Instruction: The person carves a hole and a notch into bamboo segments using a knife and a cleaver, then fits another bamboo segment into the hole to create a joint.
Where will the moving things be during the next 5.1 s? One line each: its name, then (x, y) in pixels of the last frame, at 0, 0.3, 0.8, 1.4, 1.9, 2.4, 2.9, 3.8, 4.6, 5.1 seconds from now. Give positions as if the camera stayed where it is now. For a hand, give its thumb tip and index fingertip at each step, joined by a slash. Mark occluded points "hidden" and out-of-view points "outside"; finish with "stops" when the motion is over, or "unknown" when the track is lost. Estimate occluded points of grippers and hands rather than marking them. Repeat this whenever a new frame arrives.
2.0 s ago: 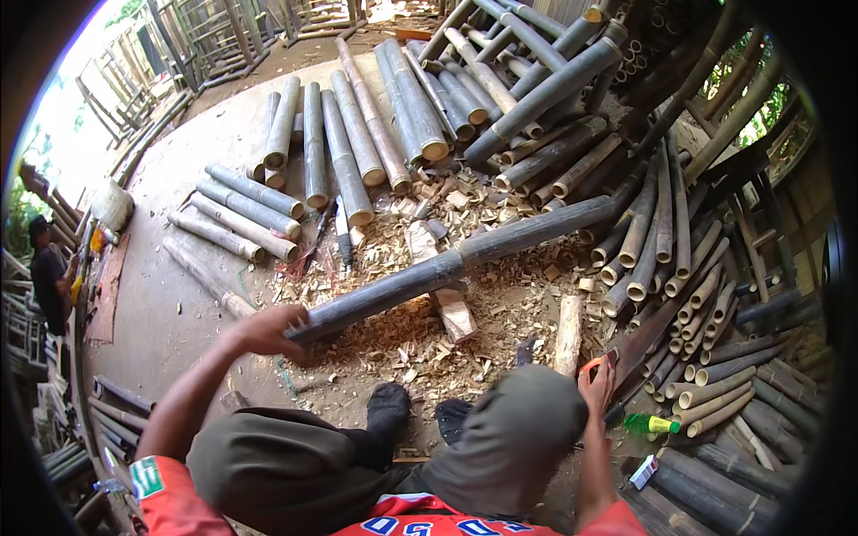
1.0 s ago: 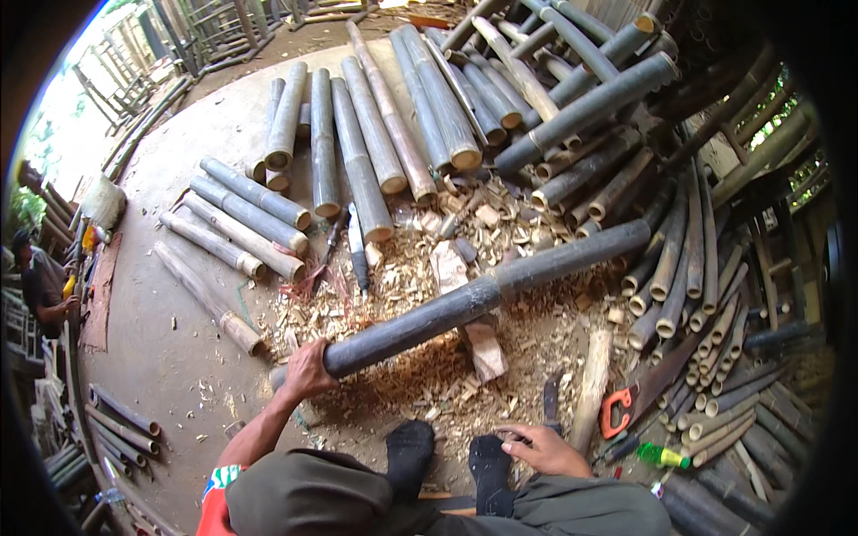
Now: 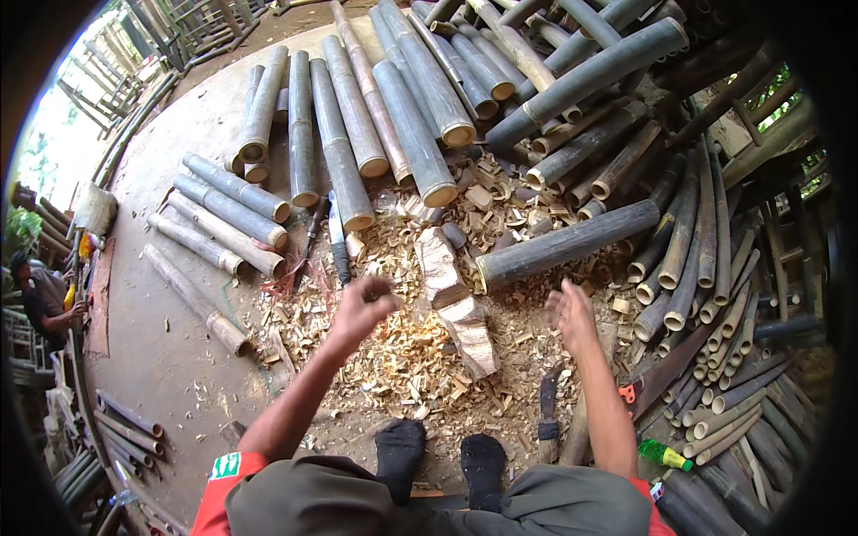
blue-gray bamboo segment: (570, 245) (570, 245) (570, 252) (562, 258) (322, 285) (377, 341) (377, 328) (406, 380) (413, 329) (414, 332)
cleaver with black-wrapped handle: hidden hidden hidden hidden (642, 423) (642, 423) (642, 423) (640, 428) (531, 321) (508, 277)
left hand: (399, 301)/(391, 289) (429, 387)/(428, 368) (328, 370)/(327, 348) (369, 247)/(349, 210) (328, 283)/(334, 272) (397, 367)/(403, 361) (351, 361)/(350, 320) (290, 305)/(287, 290) (403, 369)/(385, 332) (405, 368)/(387, 340)
right hand: (563, 281)/(563, 282) (545, 235)/(564, 251) (553, 271)/(556, 273) (535, 271)/(544, 274) (508, 325)/(515, 296) (463, 380)/(489, 354) (513, 411)/(519, 404) (625, 436)/(619, 441) (532, 342)/(531, 339) (515, 311)/(526, 313)

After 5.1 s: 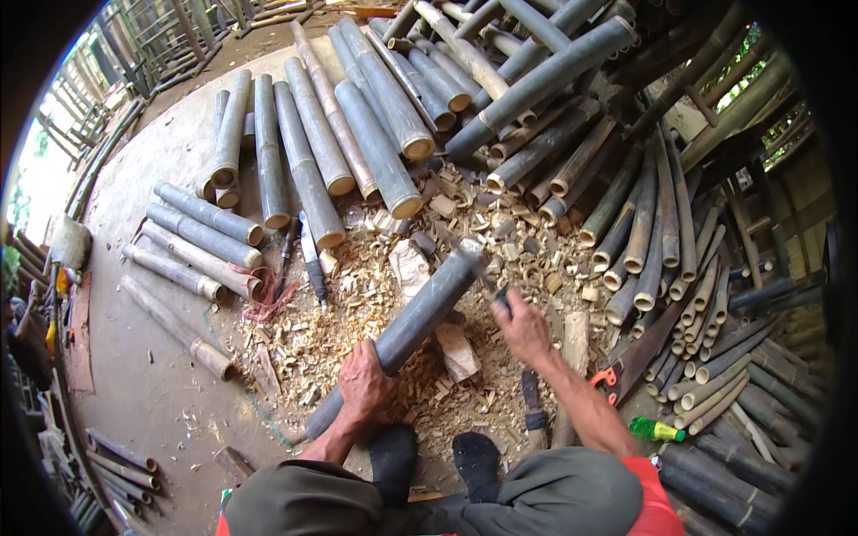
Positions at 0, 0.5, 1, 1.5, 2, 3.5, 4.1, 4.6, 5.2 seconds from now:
blue-gray bamboo segment: (399, 340) (404, 340) (403, 335) (399, 334) (410, 333) (399, 333) (398, 334) (403, 328) (369, 316)
cleaver with black-wrapped handle: (485, 277) (497, 264) (451, 311) (492, 282) (507, 253) (501, 273) (551, 238) (516, 281) (516, 281)
pale notched wooden block: (434, 312) (434, 312) (434, 312) (434, 312) (434, 312) (434, 312) (434, 312) (434, 312) (479, 308)
left hand: (395, 375)/(375, 350) (400, 372)/(380, 350) (398, 373)/(377, 349) (393, 368)/(374, 345) (398, 367)/(381, 344) (396, 371)/(377, 348) (401, 371)/(376, 344) (408, 353)/(379, 316) (354, 340)/(356, 302)
right hand: (495, 309)/(505, 311) (507, 305)/(518, 303) (492, 317)/(507, 312) (494, 303)/(506, 306) (513, 288)/(527, 291) (513, 283)/(523, 293) (555, 264)/(562, 273) (488, 329)/(507, 308) (481, 367)/(498, 345)

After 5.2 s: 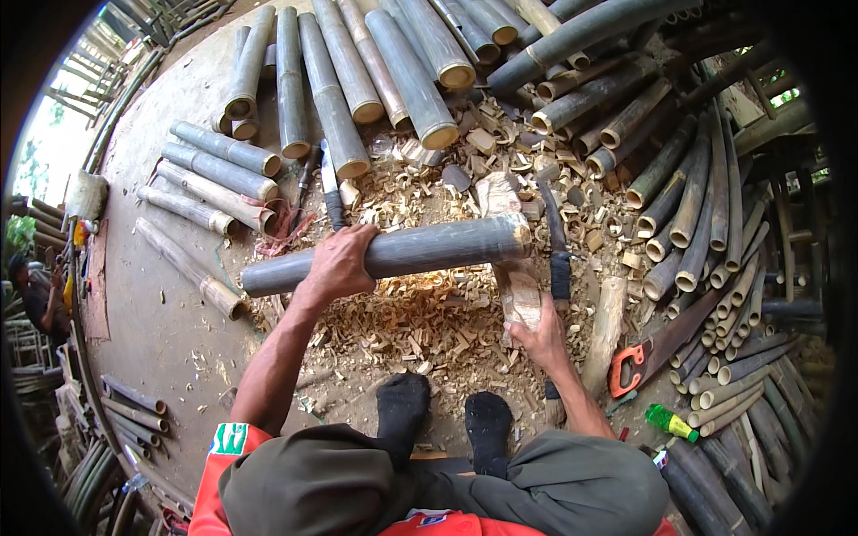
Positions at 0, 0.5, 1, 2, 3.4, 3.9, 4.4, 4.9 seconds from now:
blue-gray bamboo segment: (386, 255) (411, 272) (411, 272) (401, 274) (361, 301) stops
cleaver with black-wrapped handle: (556, 234) (556, 234) (556, 234) (556, 234) (500, 299) (489, 301) (479, 292) (491, 298)
pale notched wooden block: (511, 257) (508, 259) (510, 257) (499, 256) (464, 308) stops
left hand: (370, 281)/(375, 238) (465, 345)/(456, 284) (458, 347)/(473, 319) (391, 304)/(396, 256) (391, 333)/(400, 289) (393, 328)/(401, 296) stops
right hand: (506, 323)/(527, 300) (495, 326)/(526, 305) (495, 326)/(528, 299) (487, 331)/(520, 305) (512, 351)/(524, 328) (495, 342)/(511, 319) (501, 339)/(513, 327) (506, 337)/(518, 324)

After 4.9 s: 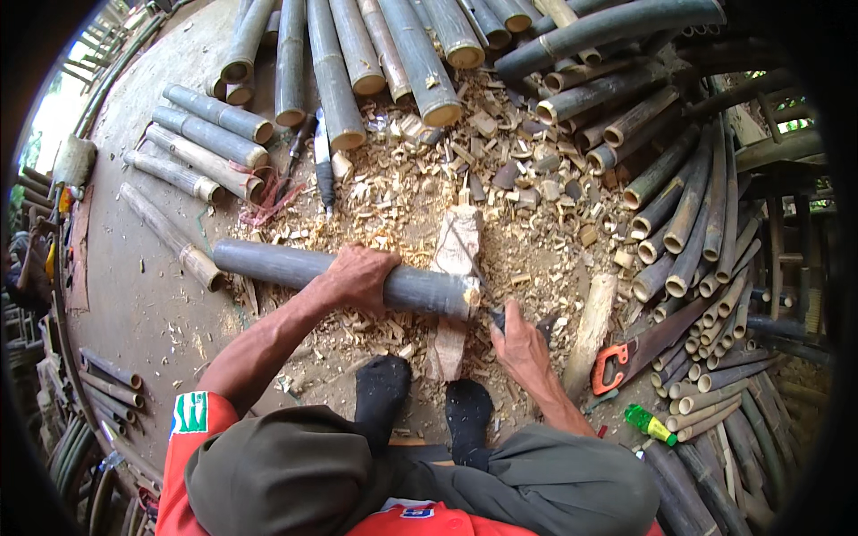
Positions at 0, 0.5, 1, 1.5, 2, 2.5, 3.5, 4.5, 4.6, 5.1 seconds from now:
cleaver with black-wrapped handle: (481, 283) (473, 279) (477, 281) (473, 274) (470, 273) (462, 269) (470, 271) (468, 275) (470, 274) (459, 264)
left hand: (377, 314)/(384, 278) (378, 313)/(386, 272) (379, 309)/(384, 271) (383, 315)/(389, 270) (383, 313)/(387, 269) (376, 311)/(385, 268) (382, 297)/(385, 262) (364, 308)/(370, 273) stops

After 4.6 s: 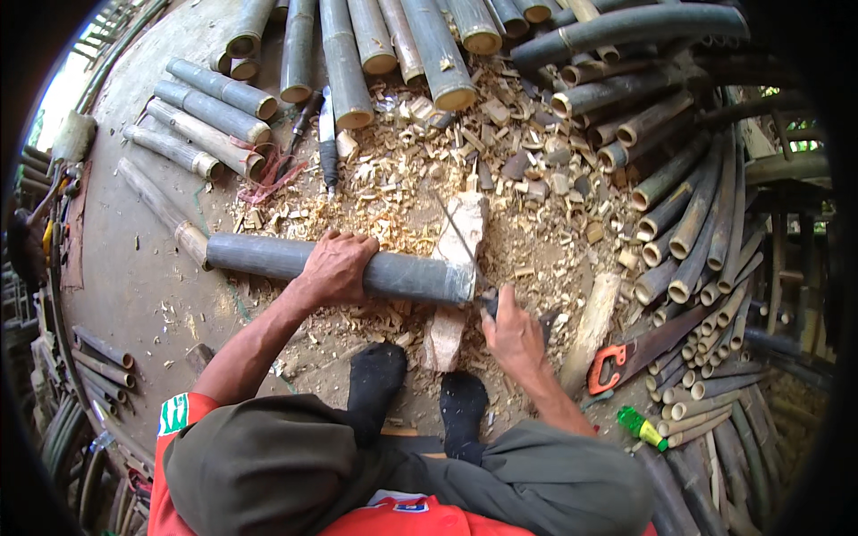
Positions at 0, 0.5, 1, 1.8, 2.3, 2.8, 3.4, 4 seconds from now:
left hand: (357, 296)/(364, 260) (355, 298)/(363, 260) (357, 295)/(364, 256) (358, 305)/(359, 260) (357, 288)/(365, 252) (356, 284)/(362, 250) (352, 279)/(358, 244) (356, 276)/(360, 243)

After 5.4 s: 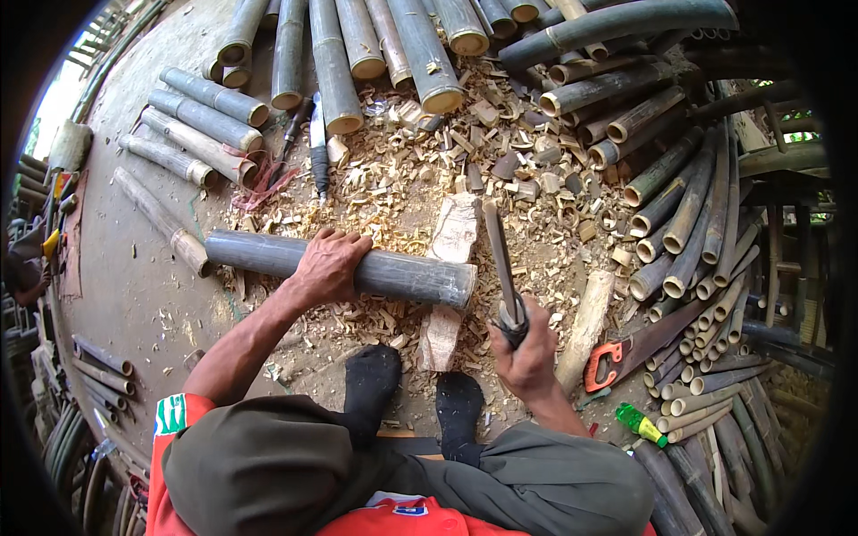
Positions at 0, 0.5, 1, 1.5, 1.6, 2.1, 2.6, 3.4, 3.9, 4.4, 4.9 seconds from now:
cleaver with black-wrapped handle: (505, 279) (473, 261) (473, 264) (468, 264) (466, 255) (480, 259) (484, 262) (470, 253) (478, 262) (481, 272) (482, 265)

